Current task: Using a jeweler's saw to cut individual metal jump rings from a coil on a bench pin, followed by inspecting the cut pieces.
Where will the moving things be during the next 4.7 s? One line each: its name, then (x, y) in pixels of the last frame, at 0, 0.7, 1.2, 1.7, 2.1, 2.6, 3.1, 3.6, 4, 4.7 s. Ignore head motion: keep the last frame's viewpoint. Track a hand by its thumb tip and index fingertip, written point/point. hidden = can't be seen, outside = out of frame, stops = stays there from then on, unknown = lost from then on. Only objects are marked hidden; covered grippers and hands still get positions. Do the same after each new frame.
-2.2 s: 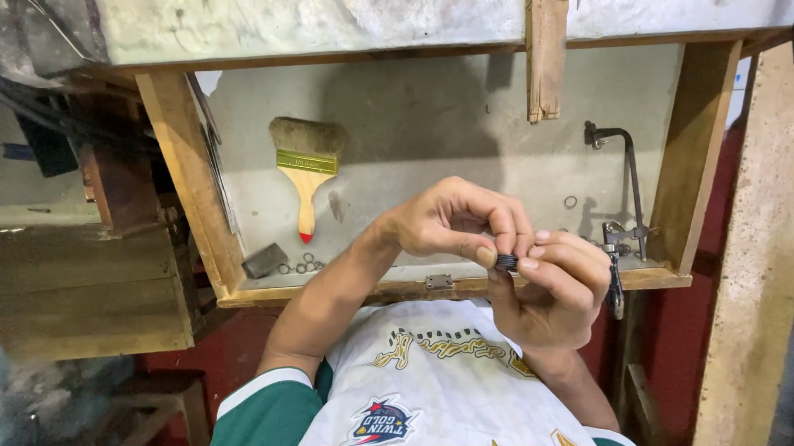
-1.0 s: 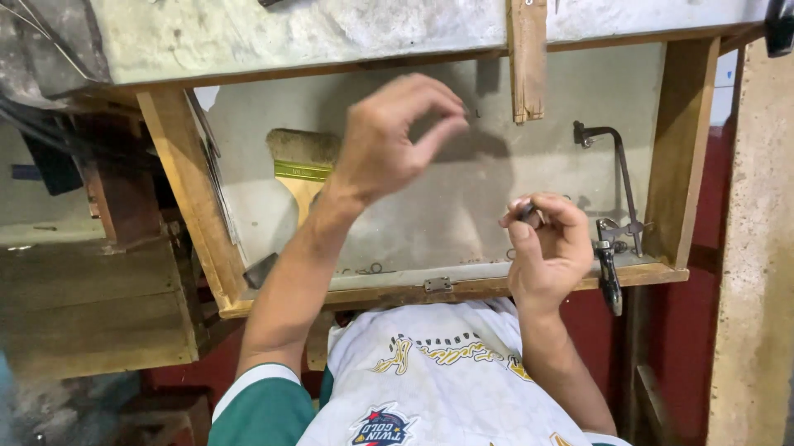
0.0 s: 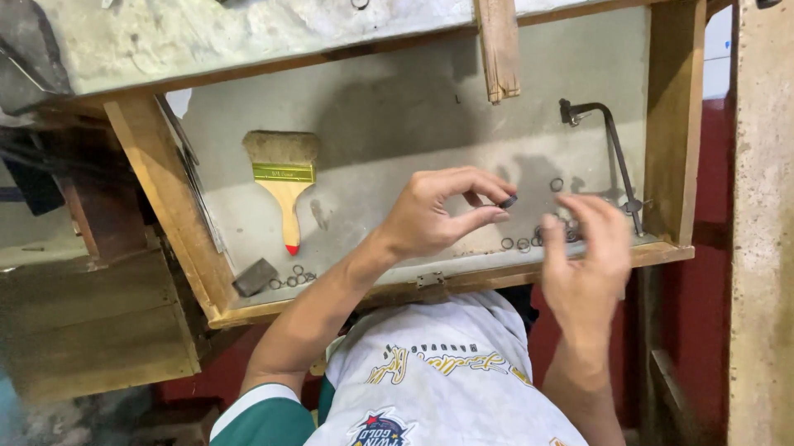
jeweler's saw: (613, 186) (689, 200) (668, 136) (657, 114) (657, 121) (637, 146) (624, 155) (611, 170) (630, 160) (641, 134)
dark wire coil: (507, 201) (507, 178) (499, 133) (497, 111) stops
left hand: (506, 215)/(505, 204) (498, 179)/(504, 180) (494, 125)/(500, 129) (488, 108)/(493, 115) (486, 108)/(494, 116) (483, 110)/(486, 118) (483, 111)/(490, 114) (490, 102)/(495, 109) (484, 106)/(492, 114) (488, 100)/(498, 106)
right hand: (548, 219)/(561, 201) (531, 191)/(552, 169) (497, 139)/(517, 125) (493, 115)/(510, 107) (491, 110)/(508, 103) (497, 109)/(511, 101) (494, 112)/(509, 102) (492, 117)/(508, 105) (493, 112)/(510, 102) (491, 105)/(509, 99)

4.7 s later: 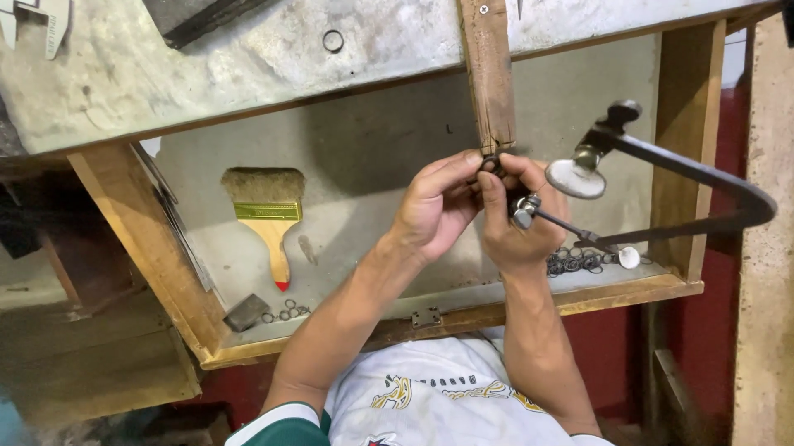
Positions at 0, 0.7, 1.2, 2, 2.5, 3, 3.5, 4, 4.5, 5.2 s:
jeweler's saw: (651, 211) (665, 194) (624, 228) (520, 177) (501, 186) (526, 183) (501, 190) (499, 192) (506, 191) (505, 176)
right hand: (483, 162)/(502, 155) (492, 172)/(520, 158) (545, 253)/(556, 207) (511, 213)/(504, 188) (520, 214)/(516, 190) (522, 215)/(513, 190) (493, 245)/(505, 214) (500, 263)/(509, 228) (503, 259)/(506, 225) (499, 243)/(503, 210)

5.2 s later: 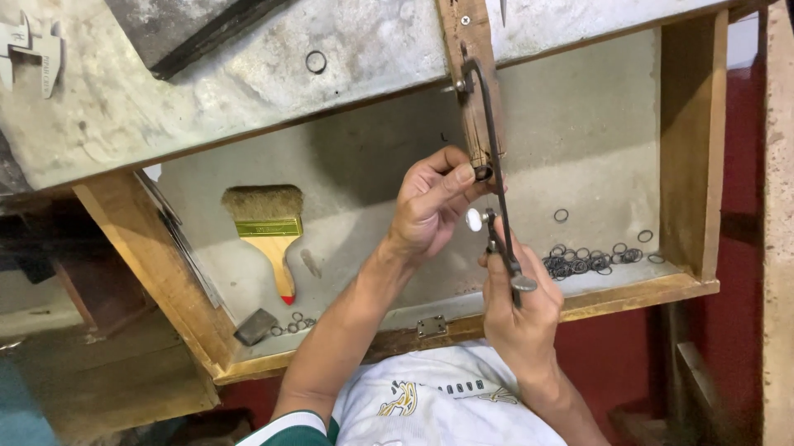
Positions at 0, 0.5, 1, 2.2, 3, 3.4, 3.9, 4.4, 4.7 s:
jeweler's saw: (499, 192) (495, 173) (494, 178) (495, 208) (494, 210) (493, 244) (497, 273) (690, 253) (624, 237)
dark wire coil: (483, 172) (484, 172) (482, 175) (480, 176) (482, 179) (484, 232) (487, 268) (581, 289) hidden
left hand: (471, 173)/(474, 174) (472, 173)/(474, 177) (471, 170)/(475, 172) (471, 172)/(471, 174) (469, 177)/(473, 169) (475, 227)/(476, 207) (476, 269)/(477, 268) (571, 292)/(568, 254) (426, 179)/(408, 166)
right hand: (497, 261)/(499, 227) (493, 252)/(475, 246) (494, 257)/(485, 231) (496, 270)/(481, 264) (497, 273)/(493, 248) (494, 295)/(499, 273) (476, 324)/(492, 293) (576, 300)/(607, 292) (603, 296)/(624, 282)

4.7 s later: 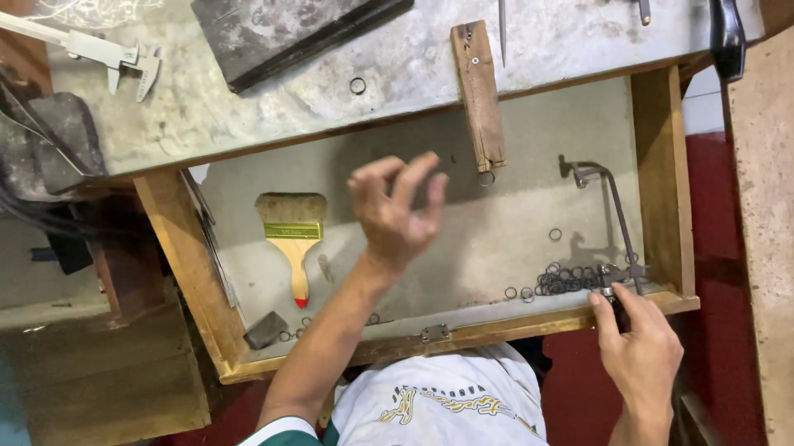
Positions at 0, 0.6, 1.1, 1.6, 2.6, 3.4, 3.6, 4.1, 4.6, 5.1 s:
small dark metal ring: (357, 85) (391, 139) (435, 216) (433, 225) (474, 299) (477, 307) (477, 309) (473, 306) (472, 318) (471, 327)
small dark metal ring: (485, 178) (485, 178) (489, 179) (495, 198) (470, 317) (473, 323) (472, 324) (466, 319) (466, 332) (463, 342)
left hand: (442, 174)/(428, 160) (395, 149)/(395, 143) (437, 223)/(435, 217) (434, 237)/(432, 231) (470, 318)/(467, 309) (471, 326)/(468, 317) (470, 325)/(468, 317) (466, 318)/(462, 308) (463, 332)/(462, 322) (460, 338)/(463, 331)
right hand: (595, 299)/(613, 288) (487, 199)/(517, 185) (487, 188)/(500, 174) (496, 204)/(496, 199) (467, 302)/(487, 286) (471, 315)/(484, 292) (476, 314)/(486, 296) (471, 295)/(482, 306) (467, 321)/(495, 313) (460, 334)/(472, 313)

